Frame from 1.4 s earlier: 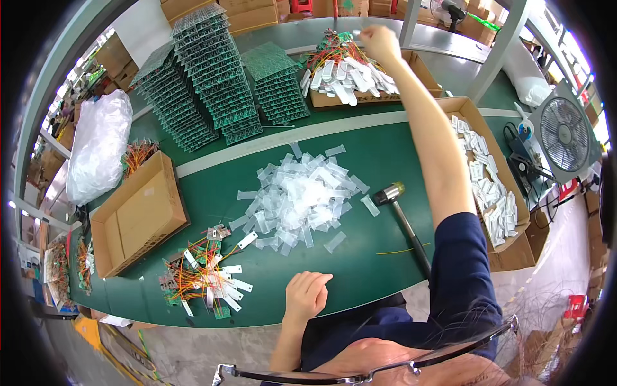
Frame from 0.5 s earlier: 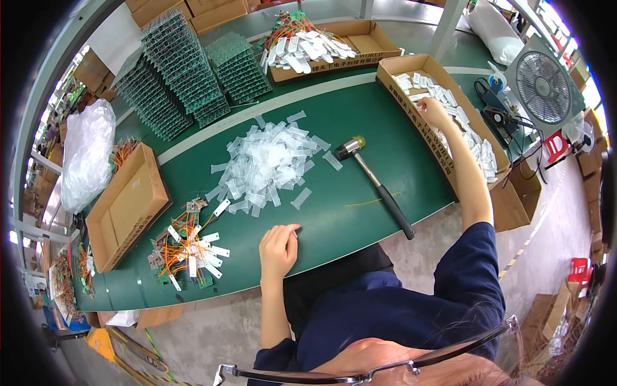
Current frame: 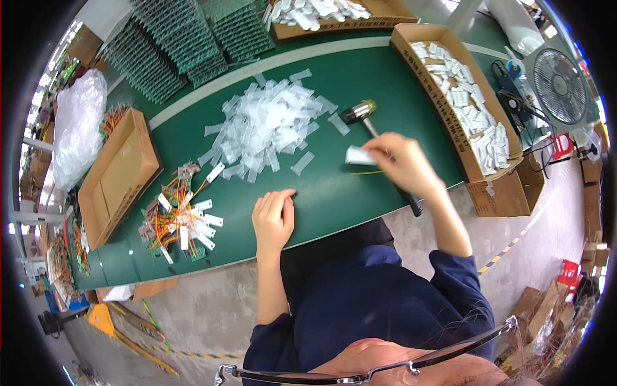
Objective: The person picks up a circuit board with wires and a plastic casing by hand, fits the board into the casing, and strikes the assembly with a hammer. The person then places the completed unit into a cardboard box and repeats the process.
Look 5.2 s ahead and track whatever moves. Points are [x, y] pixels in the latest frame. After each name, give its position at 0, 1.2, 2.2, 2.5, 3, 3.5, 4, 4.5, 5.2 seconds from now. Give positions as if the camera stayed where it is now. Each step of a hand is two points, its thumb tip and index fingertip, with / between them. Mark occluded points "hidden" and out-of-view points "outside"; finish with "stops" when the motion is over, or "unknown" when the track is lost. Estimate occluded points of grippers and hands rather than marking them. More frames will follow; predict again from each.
white plastic casing: [362, 156] hidden [330, 190] [330, 190] [330, 190] [328, 191] [329, 191] [331, 190] [326, 191]
circuit board with wires and white strip: hidden [190, 186] [192, 181] [191, 178] [187, 137] [268, 187] [264, 189] [276, 193] [276, 193]
left hand: [287, 199]/[292, 195] [216, 227]/[212, 220] [190, 162]/[181, 154] [197, 162]/[190, 158] [156, 141]/[151, 119] [243, 212]/[230, 191] [301, 184]/[300, 172] [316, 195]/[318, 186] [308, 199]/[307, 195]

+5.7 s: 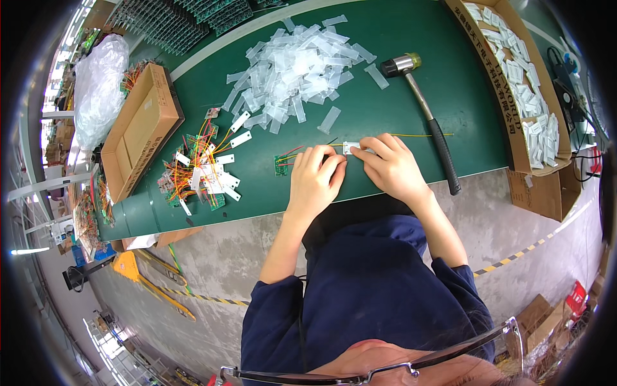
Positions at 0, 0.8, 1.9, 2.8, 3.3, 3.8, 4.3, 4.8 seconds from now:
mallet hammer with black grip: [430, 118] [430, 118] [430, 118] [430, 118] [430, 118] [430, 118] [441, 117] [426, 184]
circuit board with wires and white strip: [307, 152] [312, 138] [316, 133] stops
translucent plastic cover: [329, 120] [329, 120] [379, 125] [356, 148] stops
left hand: [343, 162]/[340, 161] [340, 160]/[344, 142] stops
right hand: [368, 163]/[356, 150] [369, 162]/[358, 152] [399, 128]/[393, 121] [372, 157]/[365, 150] [373, 156]/[365, 149] [382, 150]/[375, 142] [445, 140]/[452, 123] [439, 223]/[439, 196]

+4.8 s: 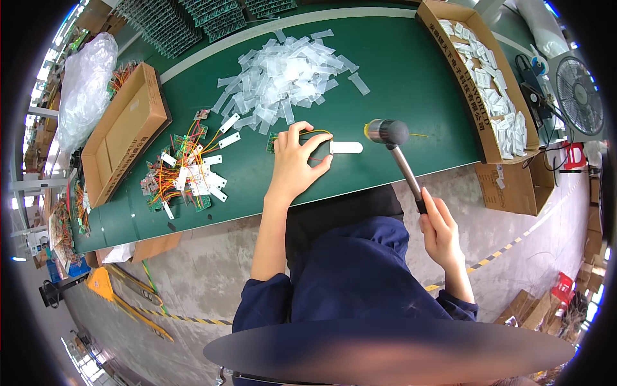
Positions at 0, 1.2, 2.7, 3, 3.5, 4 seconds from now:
mallet hammer with black grip: [409, 176] [419, 119] stops
left hand: [328, 159]/[329, 140] [329, 159]/[331, 139] [312, 156]/[314, 148] [309, 153]/[311, 146] [311, 147]/[312, 144] [313, 146]/[314, 142]
right hand: [422, 214]/[421, 188] [421, 139]/[421, 117] [459, 19]/[459, 19] [472, 70]/[468, 62] [468, 75]/[464, 63] [469, 76]/[466, 68]

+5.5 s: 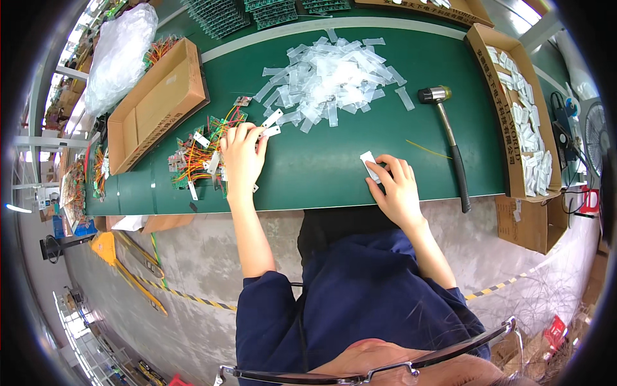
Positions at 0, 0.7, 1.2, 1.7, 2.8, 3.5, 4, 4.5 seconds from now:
circuit board with wires and white strip: [238, 114] [238, 114] [235, 116] [216, 106] [305, 131] [327, 197] [327, 178] [313, 182]
tangled bunch of wired circuit boards: [212, 154] [214, 159] [213, 161] [218, 154] [234, 147] stops
left hand: [265, 138]/[260, 130] [223, 118]/[219, 113] [241, 102]/[233, 96] [218, 83]/[208, 67] [285, 114]/[266, 60] [341, 195]/[350, 181] [337, 162]/[327, 162] [352, 209]/[354, 202]
right hand: [370, 181]/[369, 164] [370, 180]/[369, 165] [371, 180]/[369, 164] [372, 180]/[369, 164] [378, 178]/[376, 161] [384, 179]/[383, 164] [383, 179]/[381, 165] [382, 184]/[380, 167]

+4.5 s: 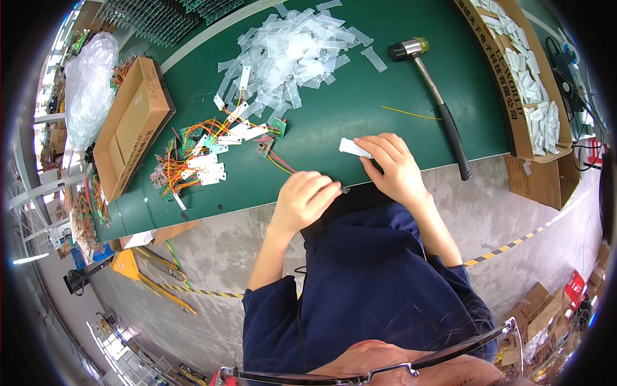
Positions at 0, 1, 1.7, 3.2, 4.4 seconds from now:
circuit board with wires and white strip: [289, 170] [307, 153] [305, 151] [314, 155] [312, 144]
left hand: [337, 190]/[336, 183] [323, 163]/[326, 156] [332, 163]/[331, 159] [338, 170]/[333, 159] [340, 167]/[339, 148]
right hand: [365, 159]/[358, 141] [366, 167]/[354, 154] [366, 172]/[350, 154] [366, 168]/[350, 154] [316, 78]/[311, 67]

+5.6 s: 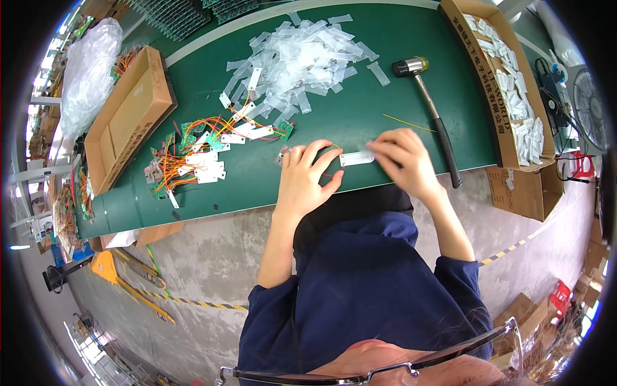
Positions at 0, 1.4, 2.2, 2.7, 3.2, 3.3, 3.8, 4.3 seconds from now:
mallet hammer with black grip: [436, 117] [436, 117] [415, 195] [394, 201] [425, 111] [423, 108] stops
white plastic casing: [357, 158] [356, 159] [357, 157] [363, 157] [359, 157] [359, 157] [362, 141] outside
circuit board with wires and white strip: [312, 150] [311, 148] [312, 148] [312, 147] [313, 146] [314, 146] [324, 141] hidden
translucent plastic cover: [358, 157] [357, 158] [357, 157] [363, 156] [359, 156] [359, 156] [362, 141] outside
left hand: [338, 173]/[340, 154] [338, 173]/[339, 152] [337, 172]/[339, 150] [338, 171]/[338, 152] [340, 171]/[340, 148] [340, 171]/[341, 148] [307, 175]/[306, 160] [301, 175]/[301, 168]
right hand: [377, 158]/[372, 148] [390, 156]/[386, 145] [431, 228]/[429, 202] [414, 231]/[410, 205] [429, 136]/[437, 119] [426, 132]/[434, 115] [371, 155]/[366, 136] outside

